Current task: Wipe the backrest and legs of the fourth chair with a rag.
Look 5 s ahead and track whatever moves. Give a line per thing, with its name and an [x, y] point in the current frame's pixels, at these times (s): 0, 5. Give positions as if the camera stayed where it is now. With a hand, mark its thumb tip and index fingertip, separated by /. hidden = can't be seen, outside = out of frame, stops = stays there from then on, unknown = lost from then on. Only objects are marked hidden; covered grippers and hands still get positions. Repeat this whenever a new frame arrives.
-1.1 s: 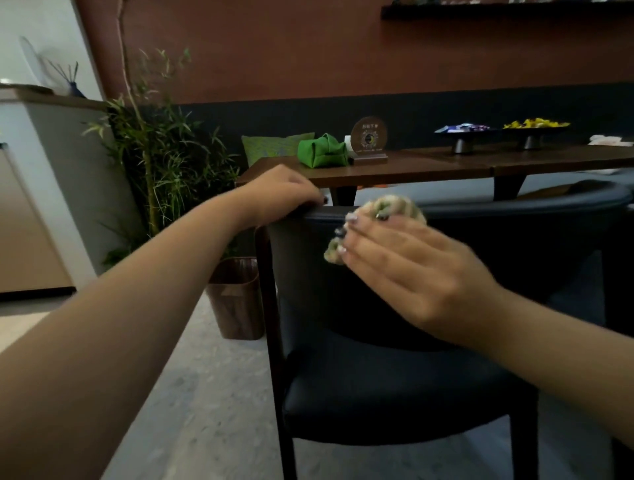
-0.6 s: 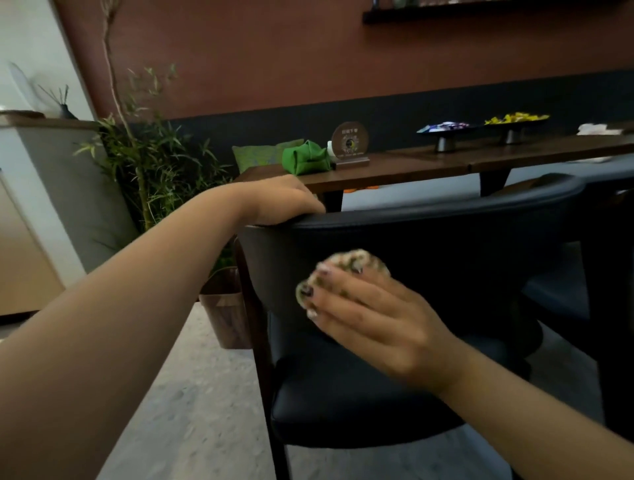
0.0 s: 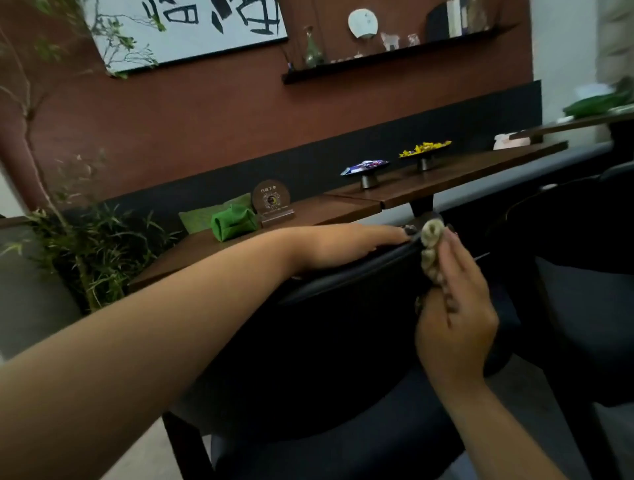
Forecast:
green and beige checkered rag: [432, 251] [402, 278]
left hand: [403, 234]/[415, 263] [400, 238]/[392, 246]
right hand: [441, 275]/[445, 241] [392, 323]/[410, 284]

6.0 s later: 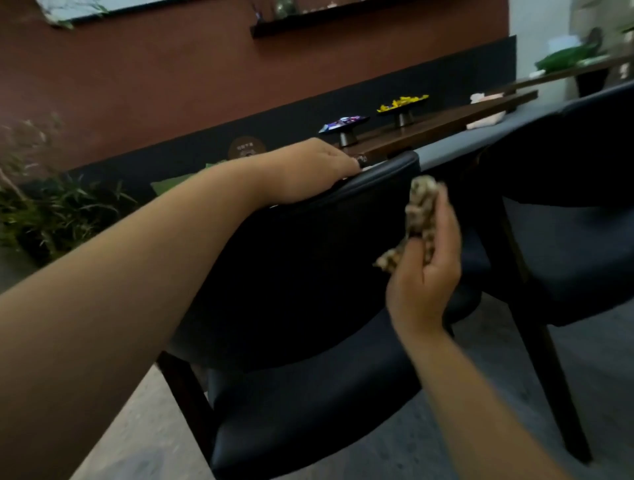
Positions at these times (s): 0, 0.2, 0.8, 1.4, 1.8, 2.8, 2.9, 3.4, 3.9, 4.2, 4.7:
green and beige checkered rag: [417, 220] [366, 170] [316, 221] [218, 266] [286, 342] [202, 317] [241, 352] [179, 319] [184, 448] [229, 439] [253, 428]
left hand: [348, 160]/[354, 187] [287, 186]/[271, 233] [132, 274]/[84, 274] [198, 362]/[238, 339] [199, 376]/[244, 344] [213, 377]/[251, 343] [214, 378]/[243, 349] [212, 374]/[246, 345] [175, 467]/[185, 448] [201, 461]/[208, 451] [244, 452]/[240, 464]
right hand: [417, 237]/[438, 191] [389, 195]/[390, 153] [342, 238]/[318, 202] [248, 279]/[212, 269] [279, 377]/[263, 373] [187, 359]/[174, 348] [229, 392]/[216, 379] [152, 365]/[147, 345] [208, 444]/[188, 422] [217, 457]/[214, 439] [269, 425]/[261, 408]

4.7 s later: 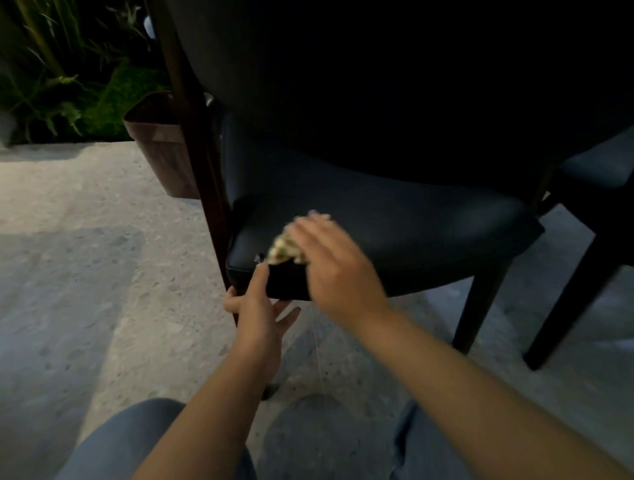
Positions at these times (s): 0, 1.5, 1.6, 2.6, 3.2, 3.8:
green and beige checkered rag: [290, 245] [390, 288] [308, 260] [490, 260] [416, 278] [324, 342]
left hand: [266, 265]/[252, 274] [241, 258]/[255, 266] [203, 265]/[249, 275] [281, 267]/[281, 264] [283, 269]/[281, 260] [282, 268]/[287, 283]
right hand: [315, 249]/[302, 228] [379, 300]/[415, 262] [318, 290]/[325, 240] [509, 266]/[496, 243] [397, 287]/[422, 276] [323, 329]/[305, 297]

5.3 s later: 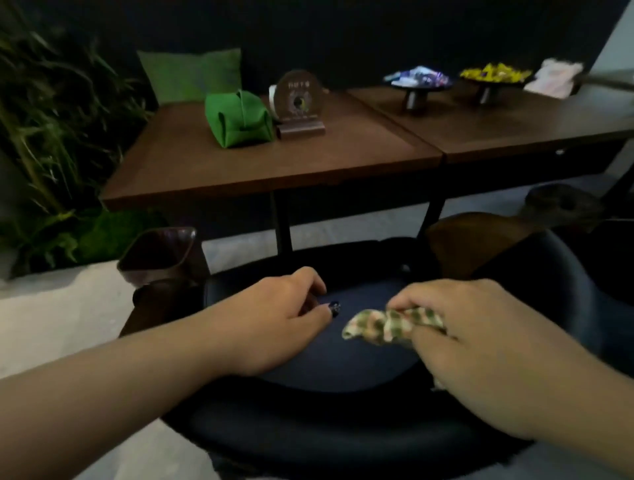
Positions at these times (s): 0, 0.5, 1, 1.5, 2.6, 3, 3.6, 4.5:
green and beige checkered rag: [391, 325] [387, 323] [388, 326] [382, 338] [420, 399] outside [412, 454] [88, 331]
black padded chair with wooden arms: [357, 361] [357, 361] [357, 361] [357, 361] [362, 426] outside [380, 448] [380, 448]
left hand: [336, 303]/[336, 290] [317, 312]/[311, 301] [321, 325]/[315, 313] [338, 342]/[310, 343] [376, 432]/[340, 451] outside outside [58, 342]/[57, 331]
right hand: [399, 318]/[381, 321] [424, 326]/[392, 312] [424, 327]/[402, 319] [410, 339]/[391, 330] [411, 401]/[428, 413] outside [376, 430]/[385, 450] [116, 312]/[121, 307]

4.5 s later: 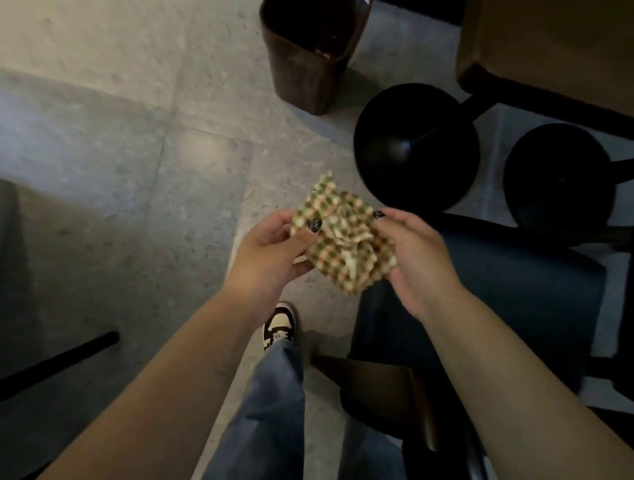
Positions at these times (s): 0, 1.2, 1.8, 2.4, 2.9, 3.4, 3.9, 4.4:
green and beige checkered rag: [343, 235] [366, 273] [356, 279] [333, 279] [342, 351] [361, 255] [408, 202] [461, 211]
left hand: [313, 234]/[317, 226] [350, 281]/[350, 272] [334, 265]/[340, 271] [313, 273]/[321, 269] [295, 293]/[300, 284] [333, 280]/[338, 272] [406, 261]/[415, 248] [447, 283]/[465, 241]
right hand: [371, 220]/[370, 209] [382, 271]/[385, 265] [371, 266]/[374, 259] [335, 284]/[327, 268] [346, 348]/[351, 338] [362, 255]/[371, 252] [419, 205]/[415, 205] [471, 217]/[464, 212]

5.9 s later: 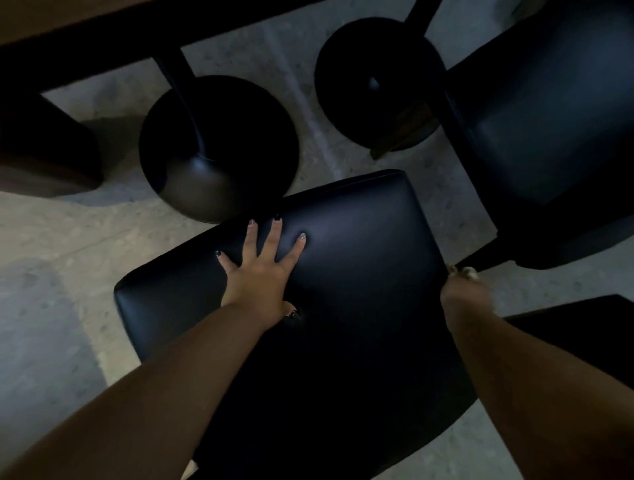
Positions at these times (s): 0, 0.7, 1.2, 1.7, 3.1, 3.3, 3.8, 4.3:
green and beige checkered rag: [466, 273] [427, 213] [263, 230] [139, 285] [196, 361] [205, 290] [197, 287] [202, 283]
left hand: [296, 308]/[300, 231] [196, 330]/[166, 270] [158, 332]/[137, 298] [87, 344]/[134, 334] [156, 370]/[140, 328] [154, 357]/[127, 300] [161, 340]/[130, 285] [177, 360]/[139, 280]
right hand: [456, 288]/[461, 287] [417, 217]/[430, 215] [240, 245]/[242, 220] [142, 297]/[119, 255] [195, 399]/[177, 383] [209, 321]/[190, 309] [199, 299]/[209, 274] [219, 292]/[205, 269]

